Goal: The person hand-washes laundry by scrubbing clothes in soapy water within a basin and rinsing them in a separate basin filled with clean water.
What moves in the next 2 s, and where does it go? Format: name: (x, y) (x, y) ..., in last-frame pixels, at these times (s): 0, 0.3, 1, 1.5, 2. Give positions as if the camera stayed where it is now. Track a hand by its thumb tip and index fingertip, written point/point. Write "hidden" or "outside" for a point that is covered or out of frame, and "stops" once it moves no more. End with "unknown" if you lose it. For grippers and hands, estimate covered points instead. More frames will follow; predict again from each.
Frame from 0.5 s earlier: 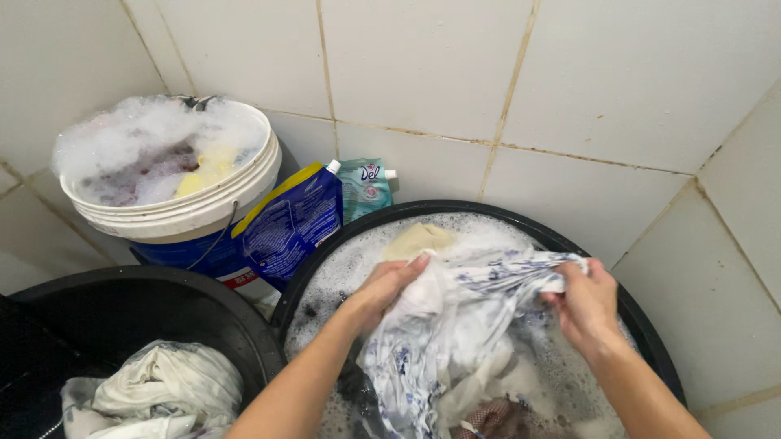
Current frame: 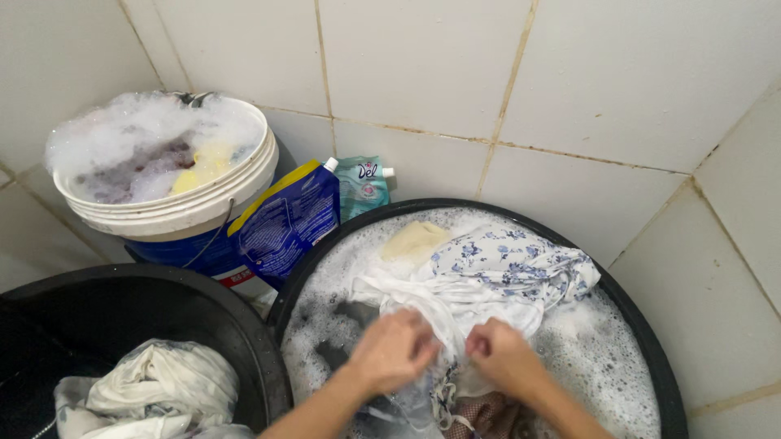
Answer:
white garment with blue floral print: (476, 287) (476, 296) (490, 313) (476, 292) (493, 307)
left hand: (431, 348)/(414, 341) (436, 413)/(422, 371) (465, 394)/(465, 396) (429, 267)/(430, 227) (400, 368)/(420, 315)
right hand: (480, 352)/(475, 346) (465, 408)/(464, 361) (467, 416)/(460, 397) (514, 320)/(510, 311) (484, 401)/(473, 364)

